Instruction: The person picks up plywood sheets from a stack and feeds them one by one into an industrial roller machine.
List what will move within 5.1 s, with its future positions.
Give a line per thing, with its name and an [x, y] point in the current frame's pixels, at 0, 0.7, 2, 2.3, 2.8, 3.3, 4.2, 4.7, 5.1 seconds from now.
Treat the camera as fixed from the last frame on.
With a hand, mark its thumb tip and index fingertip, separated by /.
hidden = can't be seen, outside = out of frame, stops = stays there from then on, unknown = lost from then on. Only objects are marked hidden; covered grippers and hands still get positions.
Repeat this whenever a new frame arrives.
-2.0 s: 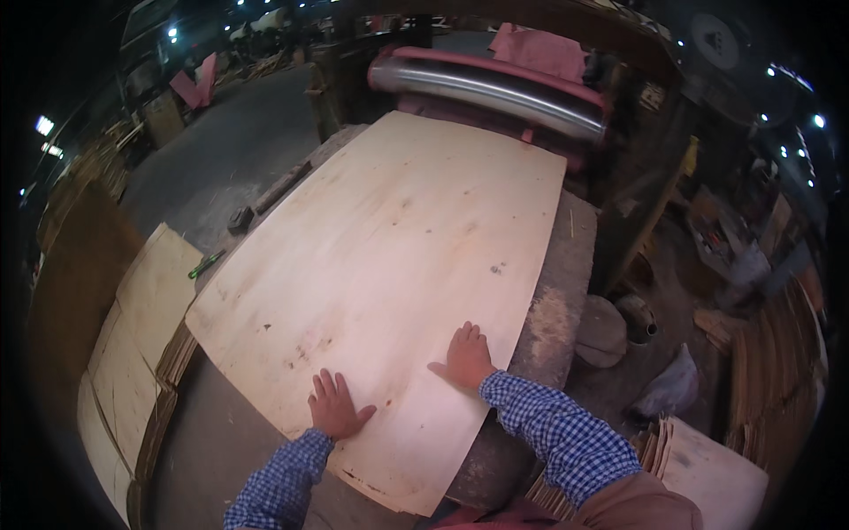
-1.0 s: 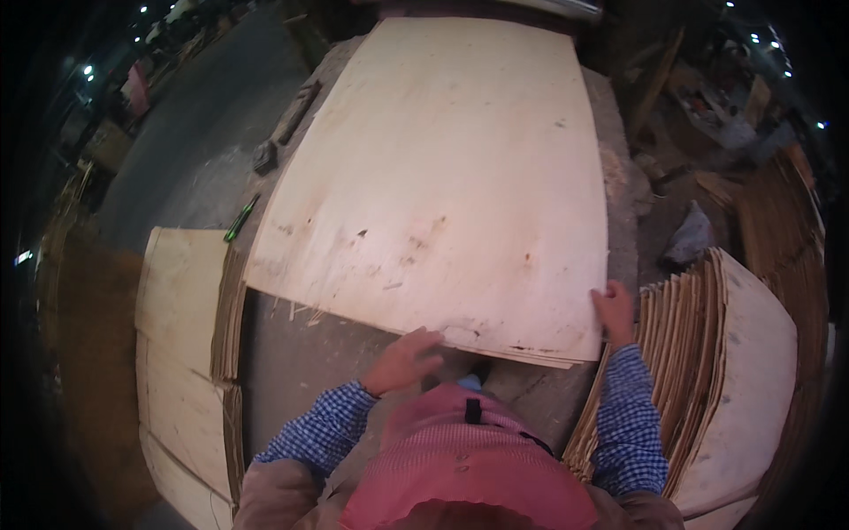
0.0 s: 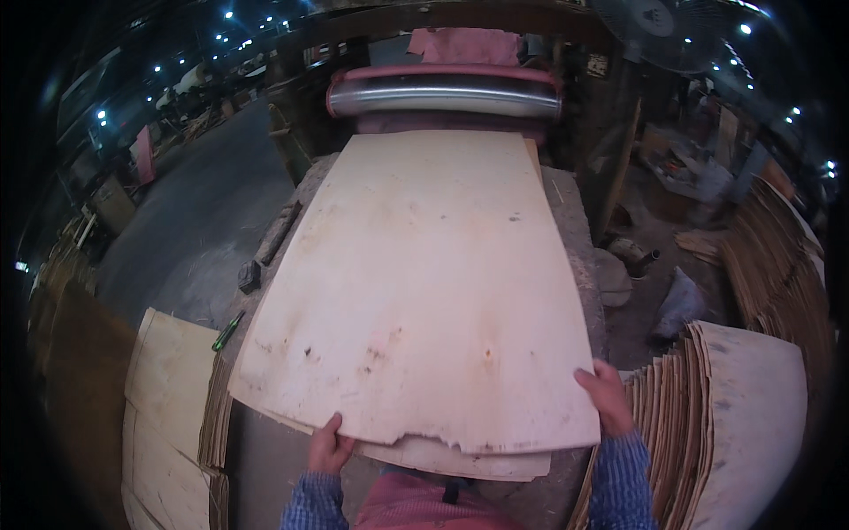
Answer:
pale plywood sheet with chipped edge: [424, 278] [422, 200] hidden hidden hidden hidden hidden hidden hidden
knotty plywood sheet: [464, 462] [464, 462] [424, 329] [418, 331] [405, 309] [435, 236] [405, 170] [405, 170] hidden
knotty plywood sheet: hidden hidden hidden hidden hidden [428, 398] [364, 336] [395, 308] [387, 306]
left hand: [336, 415]/[341, 406] [380, 274]/[375, 266] [298, 409]/[272, 389] [317, 446]/[334, 449] [329, 439]/[340, 429] [376, 305]/[380, 305] [288, 326]/[300, 316] [333, 376]/[311, 357] [371, 425]/[368, 399]
right hand: [577, 373]/[577, 365] [532, 436]/[553, 429] [522, 458]/[550, 438] [536, 430]/[533, 412] [571, 448]/[567, 410] [513, 446]/[534, 430] [552, 405]/[544, 388] [547, 425]/[543, 413] [540, 425]/[537, 407]

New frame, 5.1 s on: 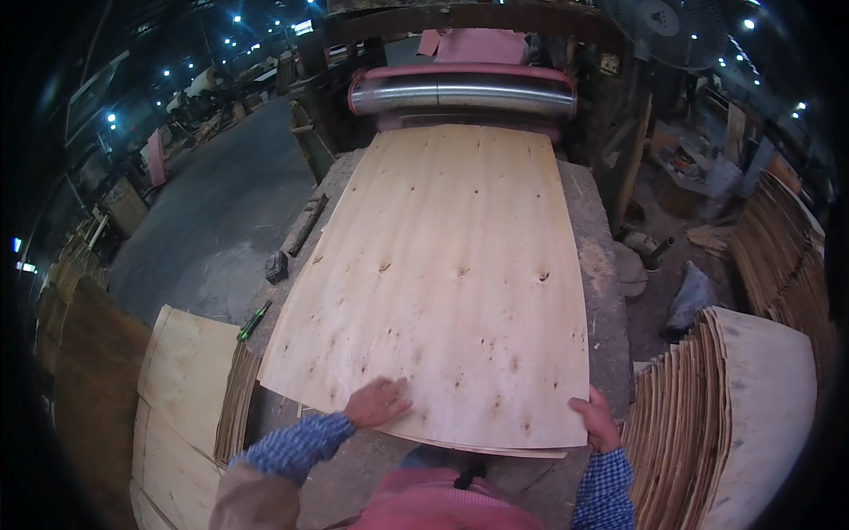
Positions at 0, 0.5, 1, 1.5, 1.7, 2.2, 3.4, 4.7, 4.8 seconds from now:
knotty plywood sheet: [438, 278] [453, 243] [468, 194] [475, 149] [475, 149] [475, 149] hidden hidden hidden
knotty plywood sheet: hidden [456, 429] [456, 429] [456, 429] [442, 290] [448, 275] [467, 206] [466, 117] [466, 117]
knotty plywood sheet: hidden hidden hidden hidden hidden hidden [469, 360] [444, 271] [437, 267]
left hand: [408, 406]/[404, 381] [371, 372]/[380, 367] [401, 255]/[408, 262] [381, 388]/[385, 382] [355, 431]/[372, 436] [348, 391]/[361, 382] [393, 252]/[398, 266] [360, 420]/[367, 415] [356, 427]/[363, 422]
right hand: [572, 402]/[569, 385] [600, 365]/[607, 354] [545, 416]/[572, 406] [574, 406]/[587, 395] [566, 369]/[570, 346] [602, 381]/[591, 370] [550, 417]/[578, 403] [561, 420]/[571, 406] [576, 420]/[587, 405]

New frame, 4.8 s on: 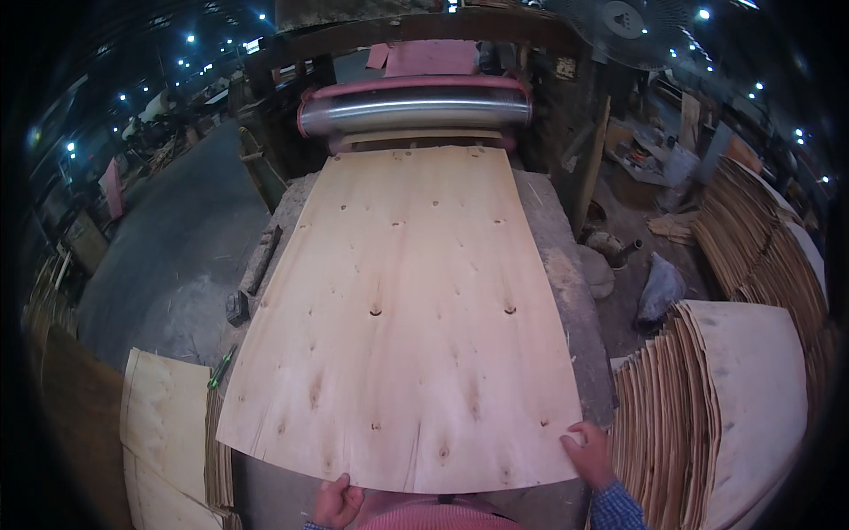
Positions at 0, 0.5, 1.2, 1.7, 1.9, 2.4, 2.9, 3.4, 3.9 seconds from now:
knotty plywood sheet: [405, 305] [422, 247] [437, 154] [437, 154] [437, 154] hidden hidden hidden hidden
knotty plywood sheet: hidden [436, 423] [405, 349] [414, 330] [427, 317] [415, 281] [417, 214] [509, 186] [509, 186]
knotty plywood sheet: hidden hidden hidden hidden hidden [422, 454] [422, 454] [453, 344] [421, 322]
left hand: [343, 470]/[350, 464] [371, 359]/[374, 364] [309, 372]/[343, 361] [300, 442]/[318, 424] [323, 444]/[330, 429] [336, 417]/[341, 403] [363, 297]/[370, 295] [308, 423]/[326, 421] [301, 436]/[315, 434]
right hand: [565, 437]/[573, 420] [530, 442]/[553, 421] [559, 421]/[557, 413] [563, 414]/[568, 392] [549, 419]/[553, 408] [570, 385]/[578, 378] [528, 447]/[550, 431] [554, 413]/[556, 391] [555, 407]/[562, 387]

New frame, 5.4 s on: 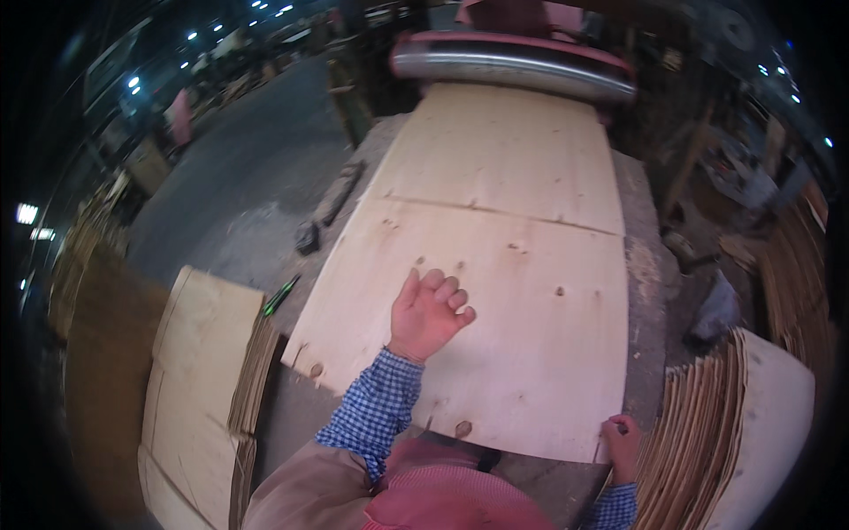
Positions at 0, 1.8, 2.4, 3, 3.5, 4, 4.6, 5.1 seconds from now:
knotty plywood sheet: [484, 318] [483, 278] [535, 204] [540, 134] [540, 134] [540, 134] hidden hidden
whitish plywood sheet with cracks: hidden hidden [489, 298] [489, 298] [489, 298] [493, 268] [482, 252] [487, 241]
left hand: [416, 270]/[431, 288] [428, 414]/[424, 404] [425, 296]/[433, 293] [459, 320]/[447, 295] [513, 403]/[508, 364] [408, 415]/[413, 417] [369, 380]/[381, 384] [378, 387]/[388, 392]
right hand: [605, 428]/[610, 421] [617, 431]/[626, 408] [577, 409]/[596, 390] [577, 419]/[603, 403] [593, 409]/[612, 389] [586, 398]/[585, 393] [605, 394]/[613, 382] [558, 392]/[566, 371]

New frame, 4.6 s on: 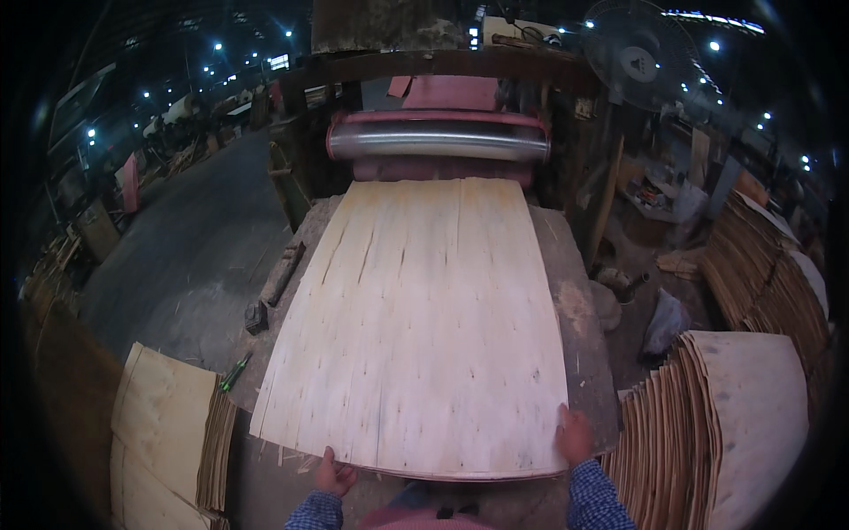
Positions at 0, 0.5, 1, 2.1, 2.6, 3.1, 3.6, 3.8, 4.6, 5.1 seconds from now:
left hand: [331, 448]/[344, 452] [341, 454]/[351, 458] [342, 458]/[339, 453] [385, 409]/[392, 396] [329, 430]/[349, 415] [312, 422]/[351, 407] [310, 423]/[354, 403] [303, 425]/[359, 398] [322, 440]/[350, 397] [373, 418]/[346, 396]
right hand: [562, 425]/[568, 413] [514, 432]/[517, 412] [501, 360]/[517, 339] [508, 399]/[506, 415] [479, 416]/[435, 431] [456, 429]/[445, 438] [534, 410]/[480, 446] [518, 397]/[511, 401] [525, 398]/[516, 406] [517, 401]/[510, 408]

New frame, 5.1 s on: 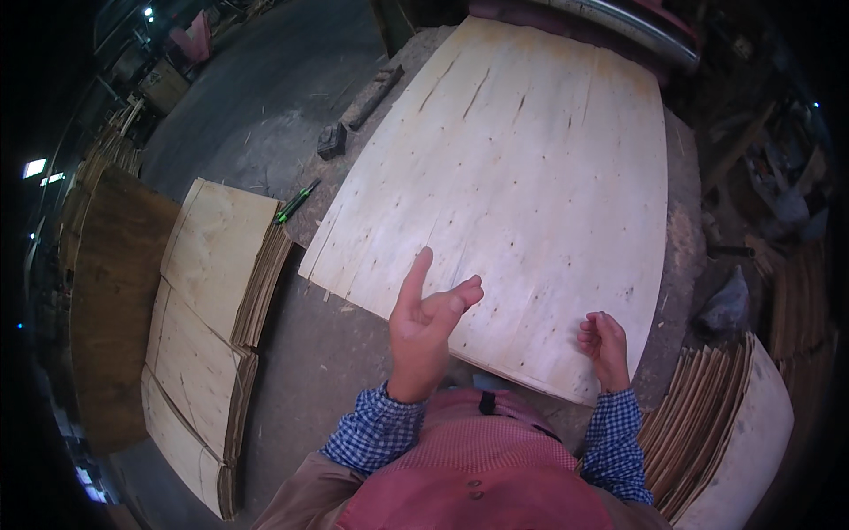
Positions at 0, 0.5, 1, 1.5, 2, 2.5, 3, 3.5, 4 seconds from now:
left hand: [457, 298]/[426, 256] [432, 285]/[421, 251] [402, 221]/[366, 206] [430, 196]/[396, 178] [473, 219]/[441, 186] [542, 252]/[529, 218] [495, 201]/[455, 143] [407, 239]/[403, 231] [366, 301]/[371, 306]
right hand: [602, 315]/[591, 319] [601, 310]/[595, 310] [573, 234]/[591, 213] [556, 233]/[578, 210] [556, 232]/[578, 209] [559, 230]/[579, 208] stops

